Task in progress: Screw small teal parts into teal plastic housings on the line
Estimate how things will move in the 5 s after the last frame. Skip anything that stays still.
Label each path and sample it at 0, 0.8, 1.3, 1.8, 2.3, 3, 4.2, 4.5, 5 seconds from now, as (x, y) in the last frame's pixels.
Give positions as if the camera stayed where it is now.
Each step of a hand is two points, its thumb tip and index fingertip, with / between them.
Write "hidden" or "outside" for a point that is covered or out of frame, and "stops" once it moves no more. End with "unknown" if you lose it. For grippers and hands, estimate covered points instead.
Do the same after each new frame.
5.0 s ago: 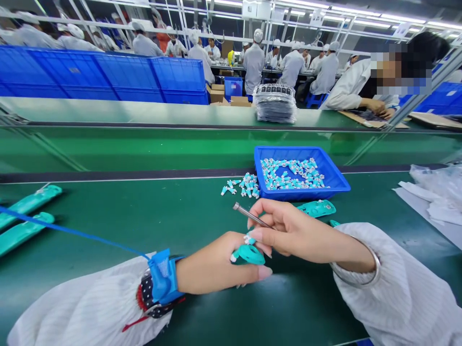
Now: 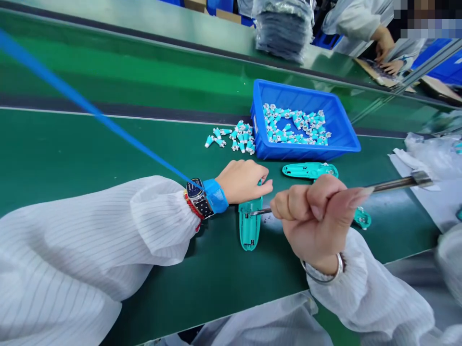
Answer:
metal rod tool: (339, 196) (304, 215) (326, 213) (310, 216) (334, 239) (310, 271) (287, 220) (294, 220) (219, 127)
teal plastic housing: (250, 217) (254, 227) (254, 225) (254, 225) (253, 221) (253, 221) (249, 203) (247, 204) (230, 235)
left hand: (271, 181)/(257, 188) (276, 185)/(265, 188) (276, 186)/(261, 189) (274, 185)/(264, 190) (272, 184)/(262, 186) (275, 184)/(264, 187) (265, 173)/(255, 174) (260, 173)/(254, 175) (248, 207)/(246, 201)
right hand: (360, 187)/(323, 220) (325, 212)/(308, 235) (382, 187)/(341, 223) (349, 200)/(326, 232) (385, 234)/(339, 257) (339, 291)/(310, 288) (290, 215)/(282, 234) (302, 213)/(286, 239) (213, 141)/(215, 136)

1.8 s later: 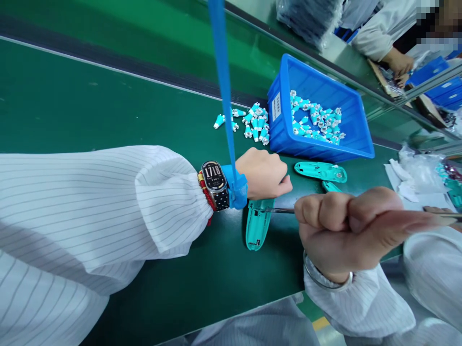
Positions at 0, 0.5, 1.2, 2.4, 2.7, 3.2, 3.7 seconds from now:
metal rod tool: (357, 213) (386, 241) (361, 274) (336, 215) (335, 216) (233, 104) (243, 108)
teal plastic housing: (259, 216) (259, 211) (260, 211) (255, 192) (253, 192) (240, 222) (218, 198)
left hand: (287, 176)/(272, 181) (286, 175)/(271, 177) (291, 175)/(274, 178) (278, 163)/(263, 163) (272, 162)/(263, 164) (265, 196)/(258, 189) (262, 170)/(253, 176)
right hand: (441, 200)/(369, 231) outside/(382, 259) unknown

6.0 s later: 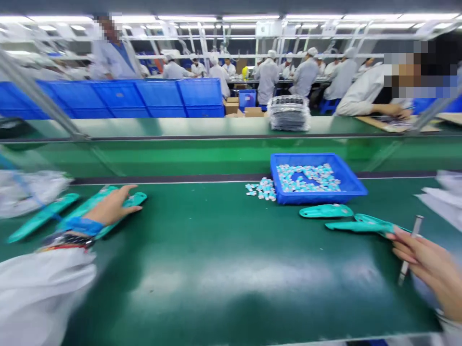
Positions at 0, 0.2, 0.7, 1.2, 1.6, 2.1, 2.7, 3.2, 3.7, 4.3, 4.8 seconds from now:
metal rod tool: hidden (417, 234) (365, 214) (313, 222) (313, 224) (317, 221) (322, 219) (313, 219) (307, 230) (303, 233) (298, 235)
teal plastic housing: hidden (371, 211) (390, 214) (390, 214) hidden hidden hidden hidden hidden hidden hidden
teal plastic housing: (121, 213) (162, 216) (269, 242) (275, 254) stops
left hand: (148, 204)/(144, 188) (181, 202)/(178, 184) (282, 221)/(272, 213) (285, 221)/(279, 226) (285, 221)/(280, 227) (287, 221)/(280, 227) (286, 221)/(279, 227) (287, 221)/(280, 227) (286, 222)/(279, 227) (286, 221)/(280, 227) (285, 220)/(281, 224)

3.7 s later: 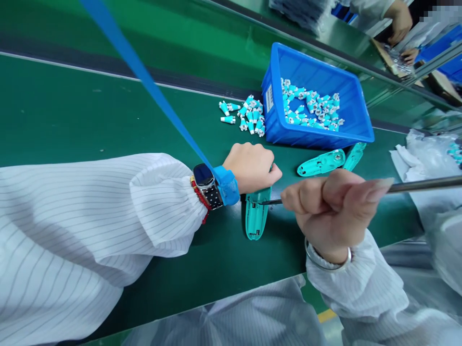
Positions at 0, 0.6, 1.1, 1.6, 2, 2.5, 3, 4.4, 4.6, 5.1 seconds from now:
metal rod tool: (357, 192) (352, 198) (361, 207) (354, 267) (343, 264) (333, 262) (329, 259) (394, 268) (282, 121) (236, 110)
teal plastic housing: (257, 207) (258, 206) (257, 202) (259, 201) (259, 201) (261, 202) (261, 203) (255, 201) (250, 207) (247, 215)
left hand: (274, 165)/(260, 170) (274, 164)/(261, 169) (272, 163)/(263, 166) (273, 162)/(265, 167) (272, 163)/(264, 164) (273, 163)/(266, 162) (273, 164)/(266, 162) (271, 164)/(259, 167) (276, 176)/(261, 171) (279, 190)/(261, 188)
right hand: (385, 179)/(347, 215) (383, 187)/(344, 216) (357, 205)/(326, 225) unknown

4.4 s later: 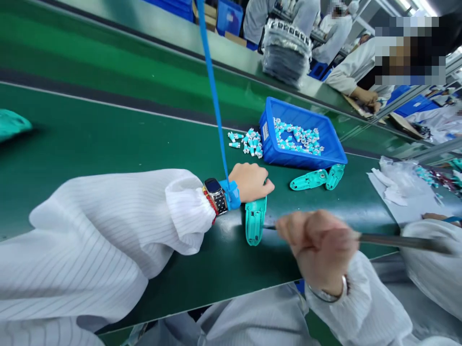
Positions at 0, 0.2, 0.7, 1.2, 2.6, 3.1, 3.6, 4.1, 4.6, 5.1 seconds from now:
metal rod tool: (354, 237) (276, 147) (240, 138) (338, 210) (291, 225) (335, 223) (379, 221) (371, 226) (355, 220) (353, 200)
teal plastic housing: (256, 214) (250, 221) (247, 222) (268, 255) (261, 248) (313, 207) (306, 222) (290, 237) (294, 241) (325, 205)
teal plastic housing: (12, 125) (12, 125) (12, 125) (12, 125) (12, 125) outside (169, 171) (238, 177) (257, 167) (222, 177)
small teal and white part: hidden hidden hidden (315, 227) (279, 240) (313, 230) (343, 221) (342, 232) (326, 219) hidden
left hand: (269, 180)/(259, 184) (274, 191)/(260, 188) (277, 200)/(262, 199) (312, 282)/(286, 273) (306, 286)/(274, 265) (10, 127)/outside (198, 153)/(191, 141) (259, 166)/(247, 159) (308, 215)/(300, 192) (248, 170)/(241, 155)
right hand: (334, 221)/(313, 243) (264, 152)/(265, 163) (238, 148)/(241, 148) (311, 230)/(304, 230) (280, 248)/(274, 243) (337, 189)/(334, 177) (356, 218)/(326, 216) (356, 224)/(329, 227) (339, 214)/(324, 221) (354, 180)/(351, 194)

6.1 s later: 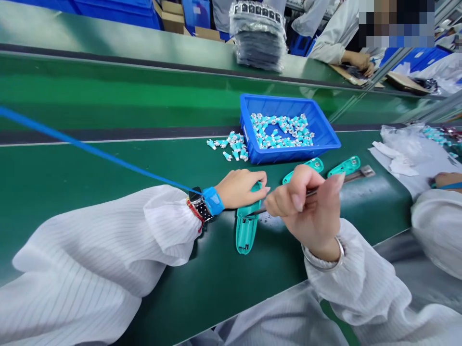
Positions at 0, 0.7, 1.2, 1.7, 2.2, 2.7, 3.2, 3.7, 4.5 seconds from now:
metal rod tool: (310, 193) (307, 184) (289, 186) (284, 187) (297, 184) (299, 188) (297, 193) (286, 200) (249, 255)
left hand: (267, 191)/(266, 188) (267, 188)/(263, 193) stops
right hand: (337, 169)/(304, 209) (321, 168)/(301, 197) (299, 173)/(284, 200) (278, 188)/(276, 213) (306, 170)/(301, 198) (303, 178)/(298, 206) (305, 183)/(301, 211) (288, 200)/(287, 221) (240, 288)/(233, 284)

